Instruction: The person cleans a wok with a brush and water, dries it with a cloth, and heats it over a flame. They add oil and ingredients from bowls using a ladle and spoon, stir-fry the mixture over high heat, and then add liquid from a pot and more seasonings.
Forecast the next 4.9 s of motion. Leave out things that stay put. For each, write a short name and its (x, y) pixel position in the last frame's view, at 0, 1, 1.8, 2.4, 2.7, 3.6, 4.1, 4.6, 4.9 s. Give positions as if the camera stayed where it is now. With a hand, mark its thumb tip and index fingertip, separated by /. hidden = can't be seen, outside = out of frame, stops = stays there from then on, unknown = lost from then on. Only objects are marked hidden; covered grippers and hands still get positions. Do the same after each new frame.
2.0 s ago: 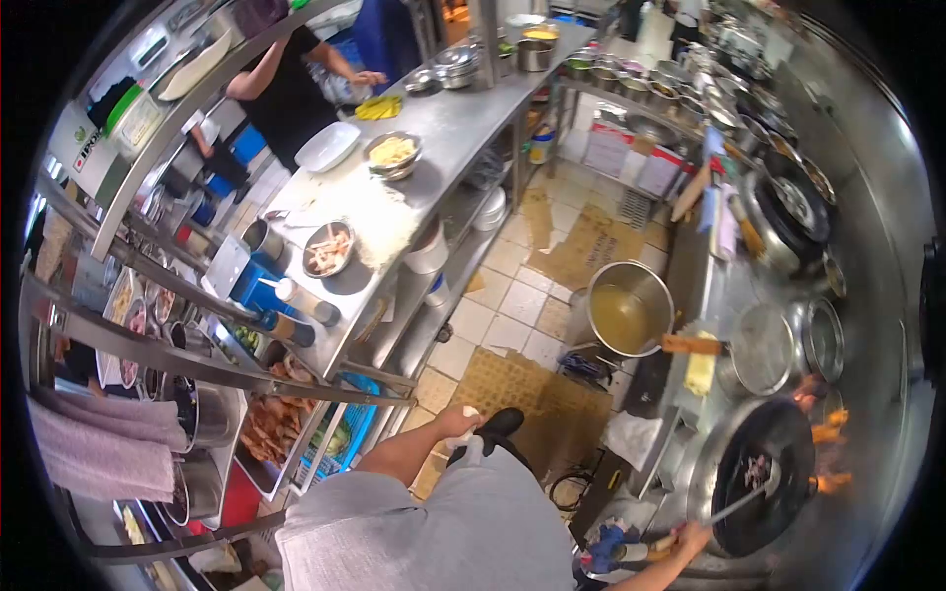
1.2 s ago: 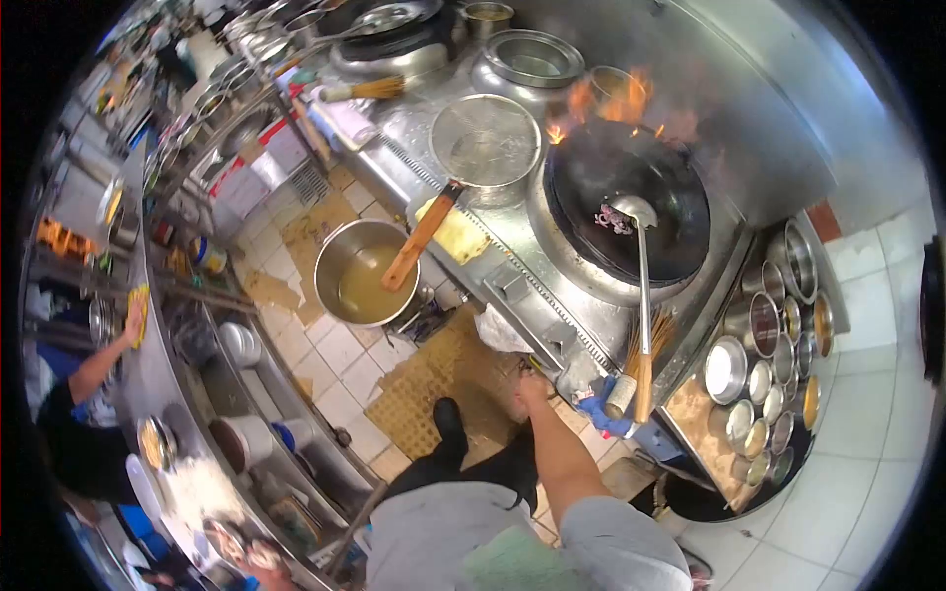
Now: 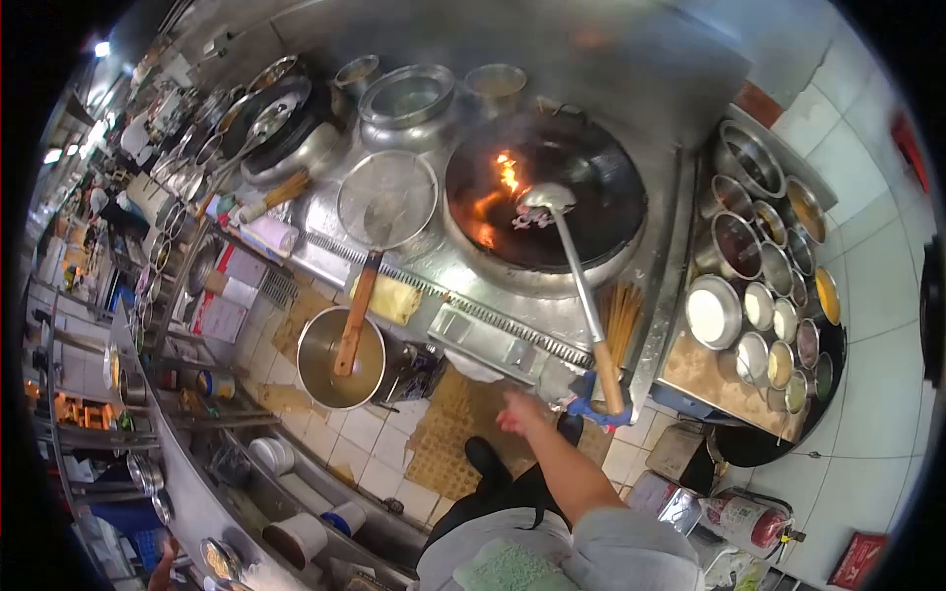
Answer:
long steel ladle with wooden handle: (578, 276) (642, 269) (617, 243) (768, 249) (773, 250) (721, 229) (745, 212) (794, 277) (793, 276)
small white cloth: hidden hidden hidden hidden hidden (455, 505) (448, 464) hidden hidden
steel ingredient bowl: hidden (530, 165) (262, 529) hidden hidden hidden hidden hidden hidden
left hand: (260, 581)/(266, 573) (523, 190)/(515, 185) (281, 543)/(297, 542) (396, 493)/(425, 499) (425, 495)/(455, 502) (446, 479)/(442, 476) (445, 439)/(437, 434) (532, 427)/(520, 422) (550, 426)/(533, 420)
right hand: (506, 396)/(504, 398) (677, 366)/(686, 325) (619, 306)/(630, 273) (756, 295)/(765, 273) (775, 276)/(772, 270) (749, 277)/(739, 255) (749, 274)/(755, 251) (787, 303)/(791, 292) (787, 301)/(787, 292)

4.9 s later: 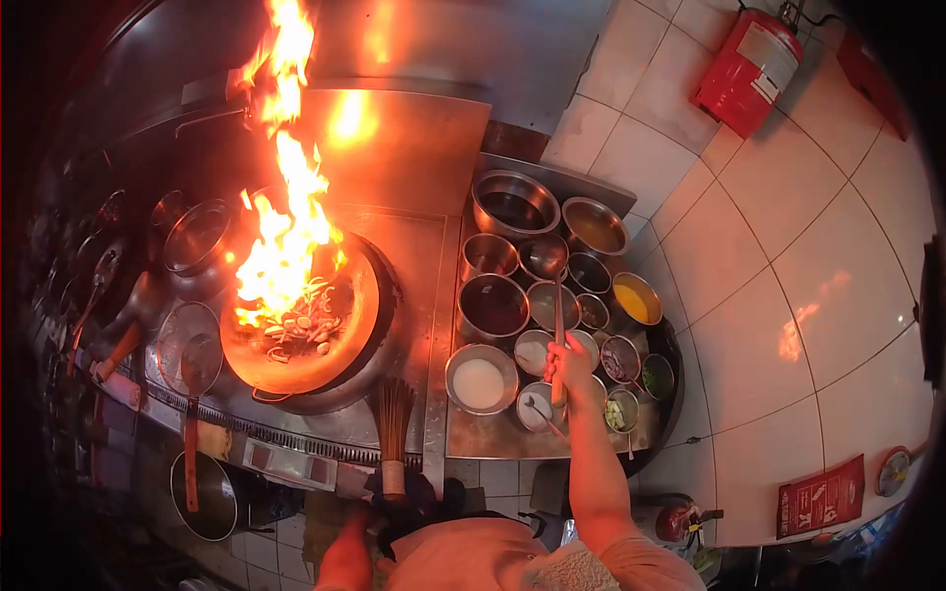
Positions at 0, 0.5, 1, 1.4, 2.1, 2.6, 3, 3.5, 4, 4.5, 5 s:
long steel ladle with wooden handle: (559, 313) (565, 309) (531, 307) (327, 358) (609, 312) (612, 317) (624, 317) (627, 315) (587, 309) (324, 355) (282, 358)
small white cloth: hidden hidden hidden hidden hidden hidden hidden hidden (338, 542) (259, 430) (267, 402)
left hand: (383, 517)/(369, 514) (381, 519)/(367, 508) (381, 514)/(371, 512) (376, 506)/(369, 504) (384, 517)/(366, 506) (379, 513)/(347, 502) (368, 537)/(334, 528) (368, 540)/(332, 529) (338, 528)/(340, 529) (233, 406)/(264, 414) (255, 374)/(272, 387)
right hand: (552, 344)/(556, 331) (562, 344)/(562, 335) (535, 354)/(534, 342) (359, 409)/(358, 375) (595, 353)/(601, 336) (610, 341)/(610, 338) (627, 341)/(629, 341) (628, 343)/(629, 339) (604, 352)/(603, 348) (349, 395)/(349, 378) (304, 409)/(304, 373)

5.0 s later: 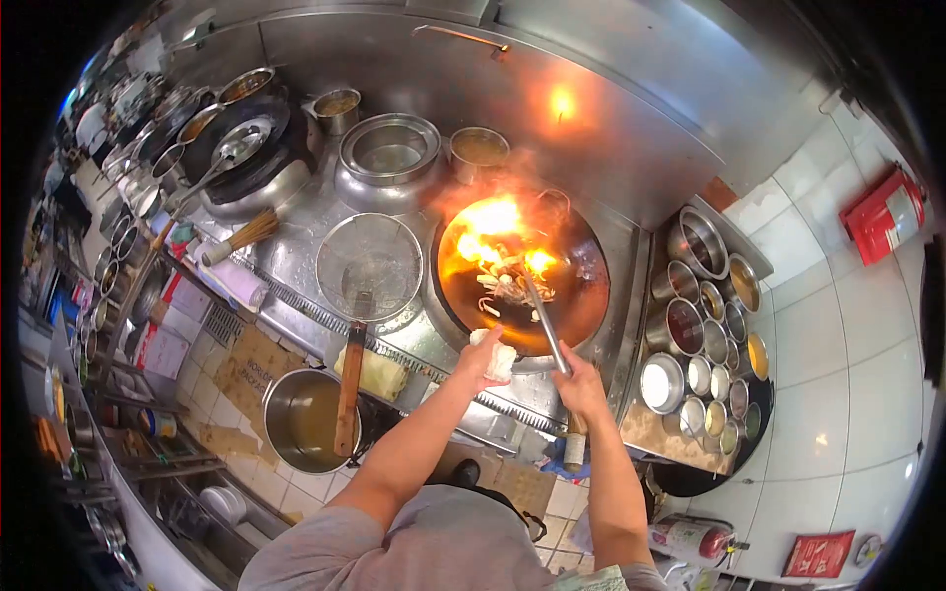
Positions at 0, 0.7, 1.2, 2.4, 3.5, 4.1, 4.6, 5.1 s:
long steel ladle with wooden handle: (545, 322) (555, 385) (574, 392) (551, 387) (578, 404) (531, 399) (327, 483) (329, 456)
small white cloth: (498, 358) (498, 367) (501, 363) (499, 367) (502, 366) (450, 473) (312, 578) (296, 582)
left hand: (499, 327)/(502, 343) (500, 356)/(498, 352) (507, 353)/(502, 348) (502, 354)/(501, 354) (507, 361)/(499, 353) (461, 461)/(452, 453) (318, 572)/(305, 573) (300, 582)/(289, 582)
right hand: (558, 377)/(566, 344) (567, 454)/(578, 417) (572, 468)/(589, 434) (563, 450)/(571, 414) (569, 473)/(588, 446) (534, 492)/(528, 458) (373, 536)/(362, 504) (340, 481)/(341, 479)

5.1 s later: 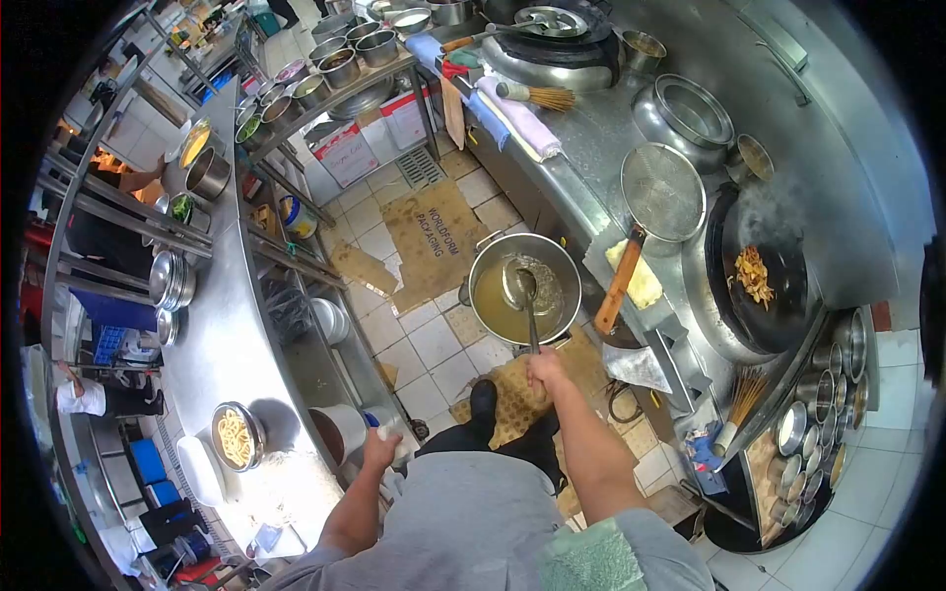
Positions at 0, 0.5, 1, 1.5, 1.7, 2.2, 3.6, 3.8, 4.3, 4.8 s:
long steel ladle with wooden handle: (532, 328) (544, 353) (699, 350) (802, 333) (797, 330) (808, 311) (581, 330) (595, 322) (698, 310) (791, 361)
small white cloth: (393, 434) (399, 426) (457, 399) (475, 399) (501, 370) (620, 306) (471, 443) (476, 392) (483, 409) (492, 375)
left hand: (400, 437)/(382, 431) (411, 426)/(389, 419) (474, 402)/(452, 395) (491, 399)/(467, 392) (508, 349)/(506, 354) (622, 285)/(634, 295) (481, 428)/(476, 436) (486, 383)/(478, 389) (498, 399)/(475, 402) (512, 370)/(494, 364)
right hand: (527, 357)/(528, 356) (553, 402)/(554, 390) (713, 413)/(707, 396) (802, 372)/(796, 362) (792, 353)/(791, 347) (777, 377)/(800, 356) (607, 363)/(600, 352) (639, 378)/(623, 358) (735, 408)/(712, 371) (784, 428)/(784, 406)

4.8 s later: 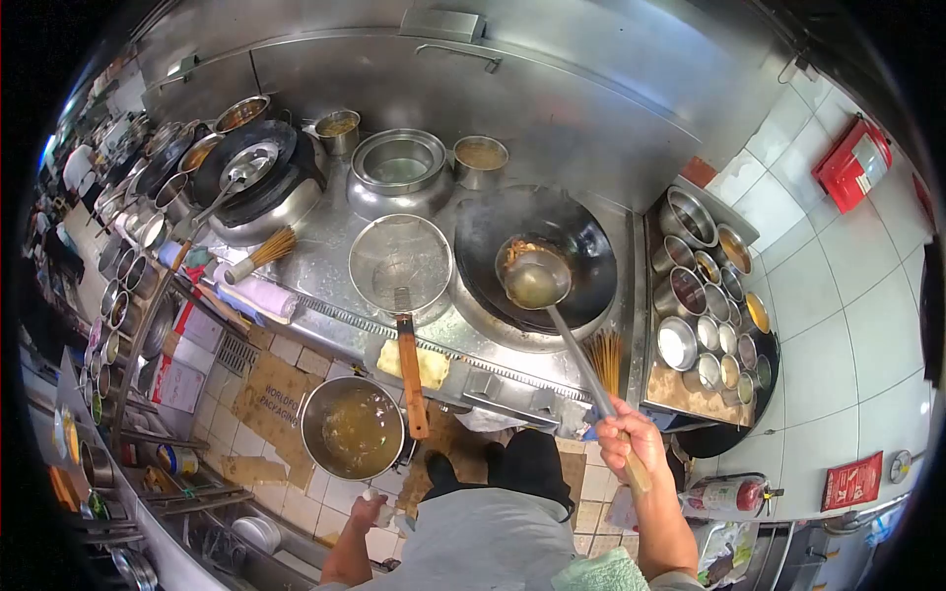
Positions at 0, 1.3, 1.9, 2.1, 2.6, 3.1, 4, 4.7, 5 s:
long steel ladle with wooden handle: (578, 355) (593, 271) (587, 316) (578, 323) (597, 297) (569, 313) (587, 299) (599, 309) (602, 309)
small white cloth: (378, 510) (405, 535) (426, 493) (474, 416) (527, 336) (527, 334) (469, 378) (463, 372) (463, 370)
left hand: (387, 498)/(376, 500) (426, 534)/(406, 533) (450, 481)/(448, 479) (482, 385)/(495, 394) (538, 314)/(536, 319) (527, 322)/(523, 326) (485, 375)/(468, 356) (481, 380)/(456, 342) (483, 369)/(458, 333)
right hand: (614, 419)/(605, 394) (603, 326)/(609, 297) (607, 379)/(609, 350) (601, 380)/(600, 352) (615, 357)/(614, 325) (576, 375)/(586, 346) (582, 358)/(597, 331) (588, 380)/(605, 355) (591, 373)/(606, 351)

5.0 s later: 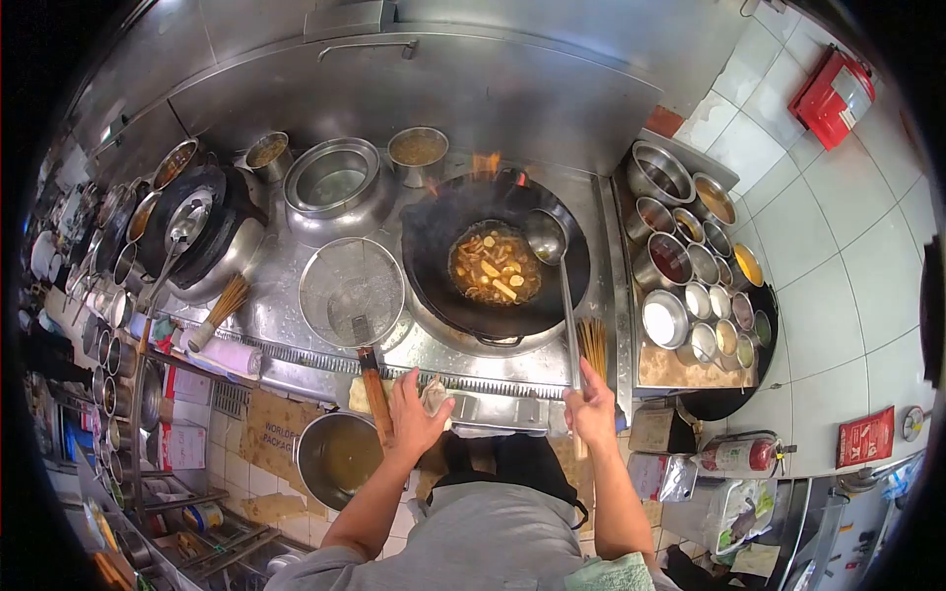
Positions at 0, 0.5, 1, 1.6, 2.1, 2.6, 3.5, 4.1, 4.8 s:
long steel ladle with wooden handle: (569, 315) (572, 328) (602, 340) (684, 343) (719, 367) (721, 370) (718, 372) (728, 365) (718, 367)
small metal seasoning spoon: hidden hidden hidden (714, 347) (743, 334) (732, 341) (728, 306) (747, 314) (706, 304)
left hand: (449, 403)/(415, 371) (498, 426)/(490, 410) (613, 387)/(612, 379) (695, 409)/(685, 394) (731, 424)/(721, 410) (732, 422)/(724, 411) (735, 424)/(723, 415) (738, 406)/(731, 399) (736, 419)/(725, 409)
right hand: (565, 392)/(580, 361) (565, 395)/(583, 362) (634, 412)/(642, 377) (718, 362)/(719, 355) (749, 343)/(747, 341) (744, 348)/(740, 348) (737, 310)/(733, 310) (757, 317)/(753, 315) (718, 307)/(713, 305)

